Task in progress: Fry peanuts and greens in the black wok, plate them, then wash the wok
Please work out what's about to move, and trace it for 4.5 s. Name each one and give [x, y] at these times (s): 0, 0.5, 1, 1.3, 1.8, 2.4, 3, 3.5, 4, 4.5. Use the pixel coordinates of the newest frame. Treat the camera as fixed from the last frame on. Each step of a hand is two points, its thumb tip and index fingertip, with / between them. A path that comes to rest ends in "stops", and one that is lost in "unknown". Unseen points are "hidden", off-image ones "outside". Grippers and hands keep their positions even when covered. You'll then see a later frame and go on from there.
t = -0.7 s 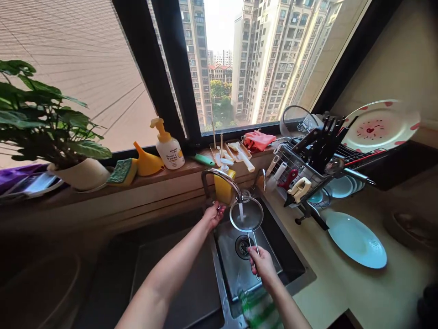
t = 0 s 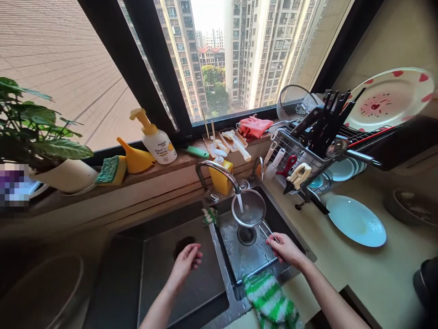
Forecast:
metal mesh strainer: [248, 208] [252, 203] [253, 217] [248, 217] [239, 216] [240, 213] [244, 217] [247, 220] [255, 210] [272, 224]
small green striped scrubbing cloth: [209, 216] [209, 216] [209, 216] [211, 216] [245, 213] [240, 213] [246, 216] [240, 217] [234, 224] [214, 226]
left hand: [201, 245]/[200, 248] [226, 253]/[224, 259] [221, 230]/[221, 225] [213, 214]/[215, 211] [244, 216]/[249, 211] [237, 211]/[237, 210] [245, 217]/[244, 217] [241, 210]/[244, 207] [231, 222]/[234, 220] [214, 208]/[216, 196]
right hand: [266, 243]/[271, 248] [262, 240]/[266, 247] [252, 253]/[254, 260] [252, 252]/[254, 258] [247, 254]/[249, 261] [252, 249]/[252, 256] [255, 252]/[253, 257] [276, 243]/[266, 231] [291, 240]/[283, 228] [310, 266]/[301, 254]

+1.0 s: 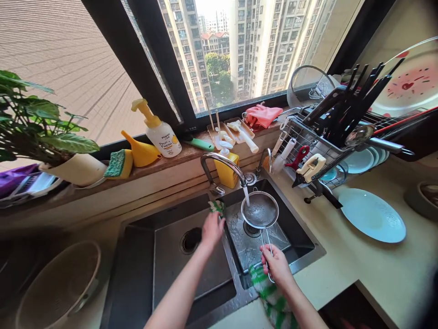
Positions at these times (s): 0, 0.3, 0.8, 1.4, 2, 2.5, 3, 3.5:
metal mesh strainer: [260, 210] [255, 210] [245, 209] [247, 206] [251, 210] [254, 213] [261, 203] [279, 217]
small green striped scrubbing cloth: [218, 207] [218, 208] [252, 206] [246, 206] [252, 209] [247, 210] [240, 216] [221, 218]
left hand: [227, 222]/[227, 217] [220, 207]/[221, 204] [250, 209]/[256, 204] [243, 204]/[243, 202] [252, 209]/[251, 209] [247, 203]/[250, 200] [238, 214]/[241, 212] [220, 201]/[222, 189]
right hand: [259, 245]/[261, 252] [259, 244]/[261, 250] [254, 246]/[256, 252] [259, 241]/[259, 248] [262, 244]/[260, 249] [284, 236]/[273, 224] [299, 233]/[291, 222] [319, 259]/[309, 247]

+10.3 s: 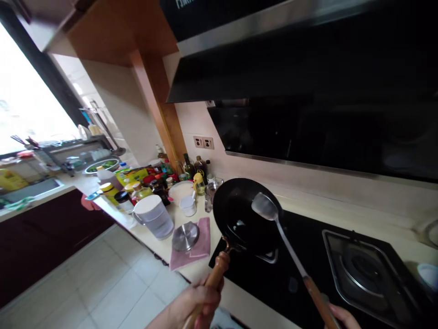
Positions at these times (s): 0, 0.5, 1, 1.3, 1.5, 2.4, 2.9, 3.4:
black wok with wooden handle: [246, 216] [189, 181] [189, 171] [194, 168] [195, 168] [204, 171] [204, 170] hidden
metal spatula with wooden handle: hidden [228, 211] [224, 203] [222, 198] [222, 199] [224, 204] stops
left hand: [216, 293]/[217, 287] [171, 224]/[170, 224] [177, 206]/[175, 205] [182, 205]/[177, 205] [182, 207]/[179, 204] [193, 221]/[194, 213] [195, 221]/[195, 213] unknown

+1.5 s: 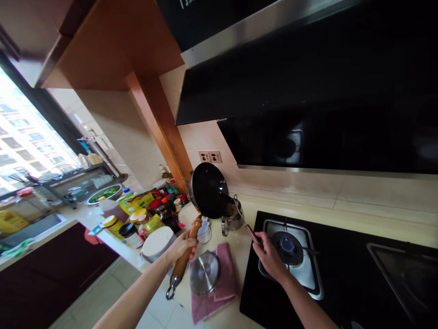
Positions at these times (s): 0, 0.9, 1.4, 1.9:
black wok with wooden handle: [209, 190] [218, 190] [217, 190] hidden
left hand: [201, 241]/[197, 238] [214, 256]/[214, 244] [216, 255]/[214, 244] unknown

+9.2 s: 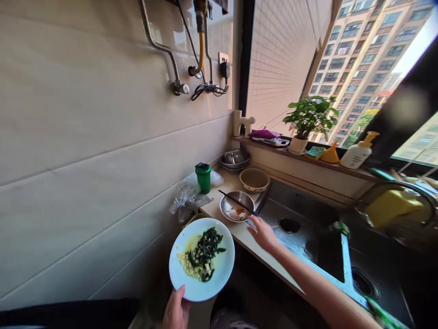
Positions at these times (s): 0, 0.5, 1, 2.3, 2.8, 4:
white bowl of greens: hidden [206, 239] [227, 233] [248, 230] [269, 222] [277, 217]
pair of black chopsticks: [238, 203] [235, 192] [278, 196] [302, 217] [326, 225] [323, 230]
right hand: [249, 229]/[244, 222] [235, 200]/[231, 200] [291, 205]/[283, 210] [310, 222]/[304, 221] [333, 235]/[327, 236] [328, 239]/[321, 240]

